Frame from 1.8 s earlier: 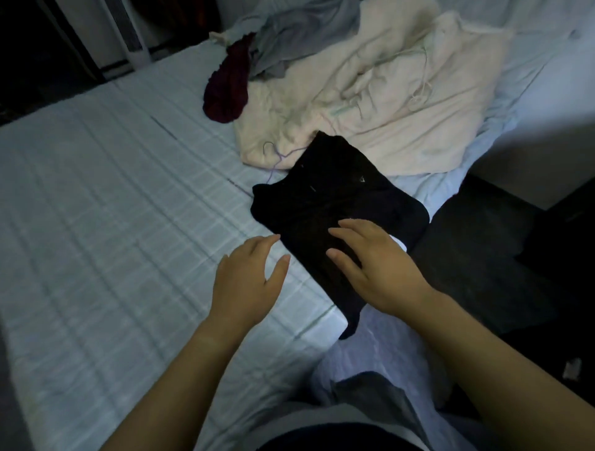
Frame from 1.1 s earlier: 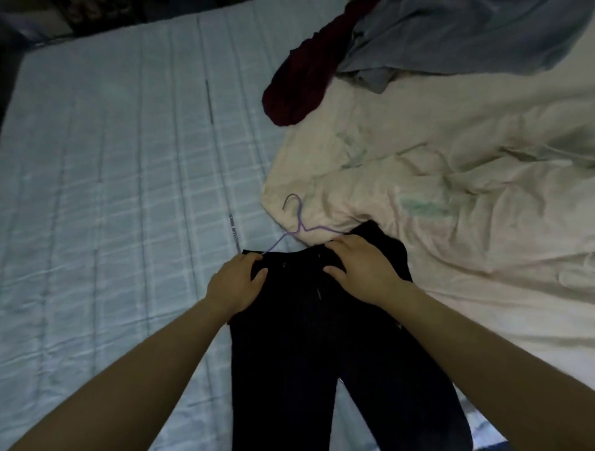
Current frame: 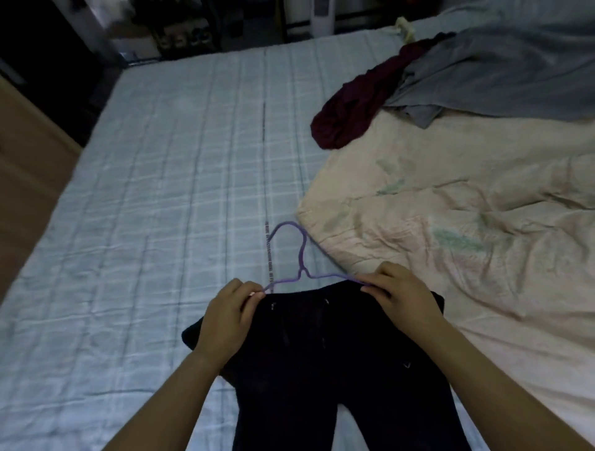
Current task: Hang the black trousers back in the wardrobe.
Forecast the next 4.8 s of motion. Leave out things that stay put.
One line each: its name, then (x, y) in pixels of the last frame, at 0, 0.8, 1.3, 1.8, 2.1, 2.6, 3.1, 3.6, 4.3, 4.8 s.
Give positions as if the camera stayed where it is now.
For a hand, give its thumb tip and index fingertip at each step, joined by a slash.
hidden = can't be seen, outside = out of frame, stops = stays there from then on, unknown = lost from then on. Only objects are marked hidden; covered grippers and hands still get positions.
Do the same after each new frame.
black trousers on a purple hanger: (325, 358) outside outside hidden hidden hidden hidden hidden hidden hidden

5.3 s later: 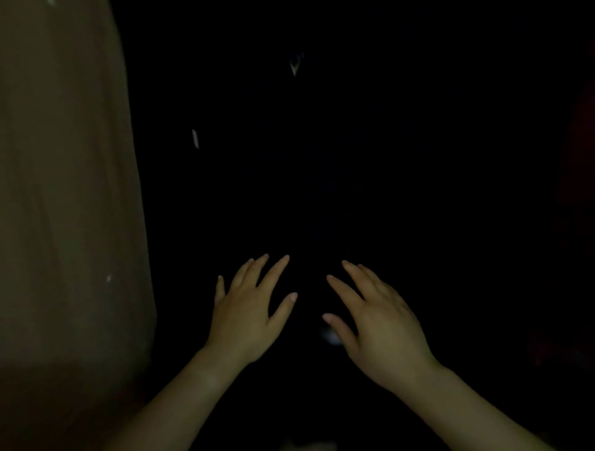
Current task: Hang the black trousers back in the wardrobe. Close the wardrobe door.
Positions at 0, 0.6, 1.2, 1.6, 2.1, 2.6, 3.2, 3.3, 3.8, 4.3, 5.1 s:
light wooden wardrobe door: hidden hidden hidden hidden hidden hidden outside outside (208, 443) outside hidden
left hand: (292, 293)/(283, 251) outside unknown
right hand: (330, 312)/(335, 282) outside unknown

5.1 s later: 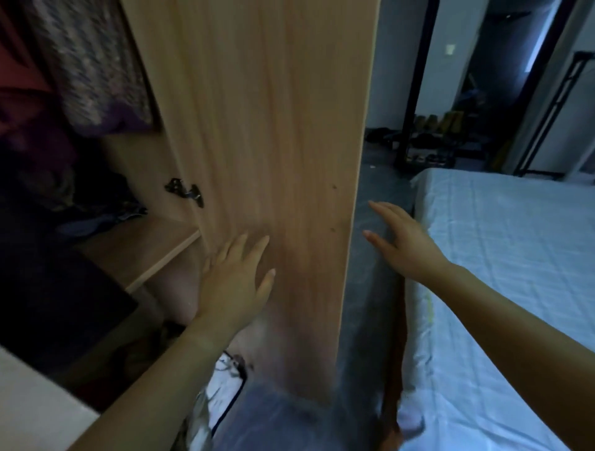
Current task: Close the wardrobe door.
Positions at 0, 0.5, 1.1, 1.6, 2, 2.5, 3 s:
light wooden wardrobe door: (33, 409) (33, 409) (33, 409) (33, 409) (33, 409) outside outside
light wooden wardrobe door: (274, 167) (267, 161) (256, 187) (158, 214) (98, 205) (86, 201) (90, 213)
left hand: (273, 267)/(262, 234) (347, 223)/(308, 199) (332, 253)/(296, 227) (202, 332)/(187, 308) (32, 344)/outside outside outside
right hand: (364, 230)/(370, 200) (351, 186)/(338, 165) (329, 213)/(316, 187) (195, 267)/(174, 219) (74, 272)/(40, 231) (14, 262)/outside (3, 254)/outside

